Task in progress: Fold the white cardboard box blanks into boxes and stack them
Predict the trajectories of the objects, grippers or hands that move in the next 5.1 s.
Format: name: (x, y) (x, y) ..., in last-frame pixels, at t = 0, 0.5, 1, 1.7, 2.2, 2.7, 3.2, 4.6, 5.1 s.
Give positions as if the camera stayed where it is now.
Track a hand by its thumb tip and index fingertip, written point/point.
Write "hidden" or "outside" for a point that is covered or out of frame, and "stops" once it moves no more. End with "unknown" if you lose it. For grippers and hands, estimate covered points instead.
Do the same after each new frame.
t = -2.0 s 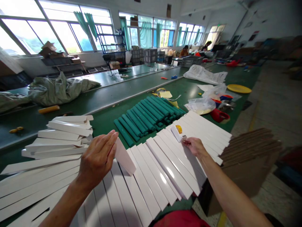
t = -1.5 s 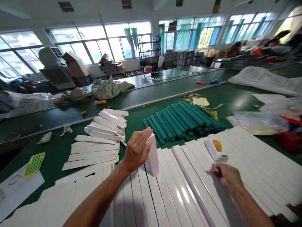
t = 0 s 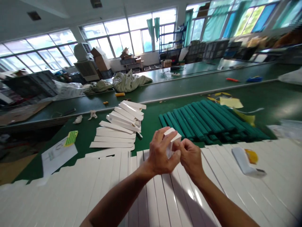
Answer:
white cardboard box: (170, 146) (149, 163) (121, 175) (148, 183) stops
white cardboard box: (106, 152) (106, 152) (106, 152) (129, 146) (169, 134) (213, 152) (203, 157) (214, 166) (222, 176)
left hand: (178, 149)/(178, 134) (162, 135)/(149, 120) (136, 146)/(132, 145) unknown
right hand: (174, 141)/(183, 151) (155, 165)/(162, 163) (130, 190)/(141, 196) (140, 177)/(146, 181) (172, 143)/(181, 125) (201, 157)/(197, 160) (205, 134)/(207, 137) unknown

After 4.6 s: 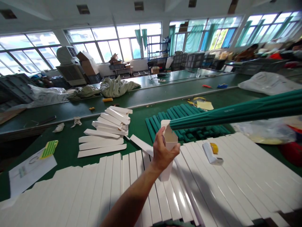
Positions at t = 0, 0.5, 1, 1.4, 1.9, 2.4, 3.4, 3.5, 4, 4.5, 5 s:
white cardboard box: (168, 154) (170, 160) (174, 165) (169, 157) (166, 155) stops
bundle of green sticks: hidden hidden (180, 137) (168, 143) hidden hidden hidden hidden hidden hidden hidden
left hand: (176, 144)/(164, 128) (179, 146)/(168, 127) (186, 153)/(169, 133) (178, 148)/(162, 129) (162, 138)/(159, 127) (165, 142)/(165, 130) (164, 140)/(167, 131) (164, 141)/(167, 131) (163, 140)/(169, 132) (165, 141)/(171, 135) (163, 139)/(160, 127)

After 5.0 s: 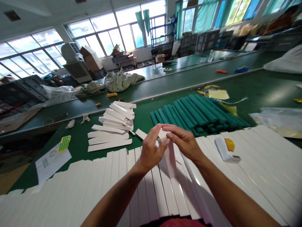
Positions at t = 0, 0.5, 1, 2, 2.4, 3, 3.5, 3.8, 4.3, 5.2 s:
left hand: (167, 139)/(163, 124) (166, 140)/(164, 128) (166, 138)/(172, 135) (161, 137)/(172, 133) (166, 142)/(159, 122) (169, 144)/(155, 118) (168, 143)/(156, 117) (166, 144)/(156, 118) (169, 144)/(158, 119) (169, 142)/(167, 126)
right hand: (168, 134)/(163, 130) (167, 137)/(162, 132) (166, 142)/(167, 132) (167, 138)/(165, 131) (169, 135)/(161, 133) (166, 138)/(170, 138) (169, 138)/(173, 138) (167, 143)/(170, 142) (170, 137)/(173, 138) (172, 134)/(172, 137)

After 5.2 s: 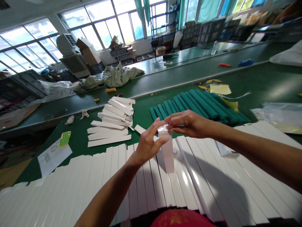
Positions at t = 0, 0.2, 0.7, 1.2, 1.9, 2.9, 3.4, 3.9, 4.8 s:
white cardboard box: (167, 151) (167, 152) (166, 151) (165, 153) (163, 149) (168, 144) (174, 146) (172, 147) (165, 148)
left hand: (167, 139)/(165, 123) (167, 138)/(164, 120) (164, 138)/(164, 122) (164, 138)/(164, 123) (164, 136)/(160, 125) (161, 131)/(162, 123) (166, 133)/(168, 125) (165, 134)/(166, 126) (163, 133)/(164, 124)
right hand: (170, 131)/(171, 134) (169, 130)/(170, 133) (172, 134)/(165, 133) (169, 136)/(165, 137) (168, 133)/(163, 129) (188, 136)/(189, 124) (224, 146)/(235, 146) (235, 136)/(234, 139) (223, 146)/(233, 151)

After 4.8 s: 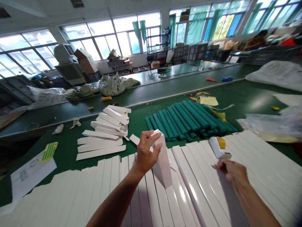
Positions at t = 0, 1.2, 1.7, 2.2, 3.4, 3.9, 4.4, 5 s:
white cardboard box: (162, 160) (167, 171) (157, 167) (126, 193) (128, 167) stops
white cardboard box: (135, 140) (135, 140) (135, 140) (149, 147) (158, 147) (137, 142) (143, 139) (151, 146)
bundle of green sticks: hidden hidden (149, 131) (149, 131) (149, 131) (151, 127) (153, 118) (190, 75)
left hand: (160, 143)/(161, 135) (173, 154)/(174, 141) (164, 152)/(152, 140) (132, 156)/(128, 150) (166, 167)/(161, 149) (146, 145)/(140, 143) (155, 146)/(146, 141) (161, 149)/(149, 146)
right hand: (217, 157)/(226, 162) (171, 146)/(184, 156) (161, 174)/(168, 171) (164, 159)/(164, 156) (148, 158)/(154, 143) (151, 133)/(153, 131) (150, 116)/(153, 120) (160, 119)/(167, 109)

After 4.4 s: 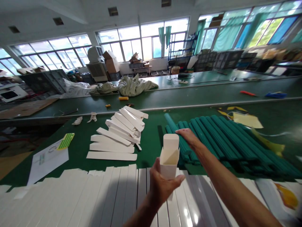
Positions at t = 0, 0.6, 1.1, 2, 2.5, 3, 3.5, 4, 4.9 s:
white cardboard box: (169, 165) (184, 189) (188, 190) (194, 192) (200, 207) (202, 207) (195, 199) (191, 194) (193, 190)
bundle of green sticks: (177, 132) outside (263, 92) (186, 164) (189, 170) hidden hidden hidden hidden
left hand: (182, 176)/(168, 163) (193, 185)/(174, 174) (197, 183)/(179, 173) (203, 190)/(173, 157) (190, 184)/(186, 162) (183, 171)/(184, 163) (184, 170)/(182, 155) (183, 169)/(187, 154) (185, 177)/(195, 163)
right hand: (175, 129)/(177, 134) (236, 165)/(249, 148) (208, 162)/(214, 155) (200, 166)/(185, 156) (197, 161)/(185, 151) (202, 163)/(186, 163) (192, 164)/(184, 148) (172, 175)/(179, 150) (171, 176)/(174, 156)

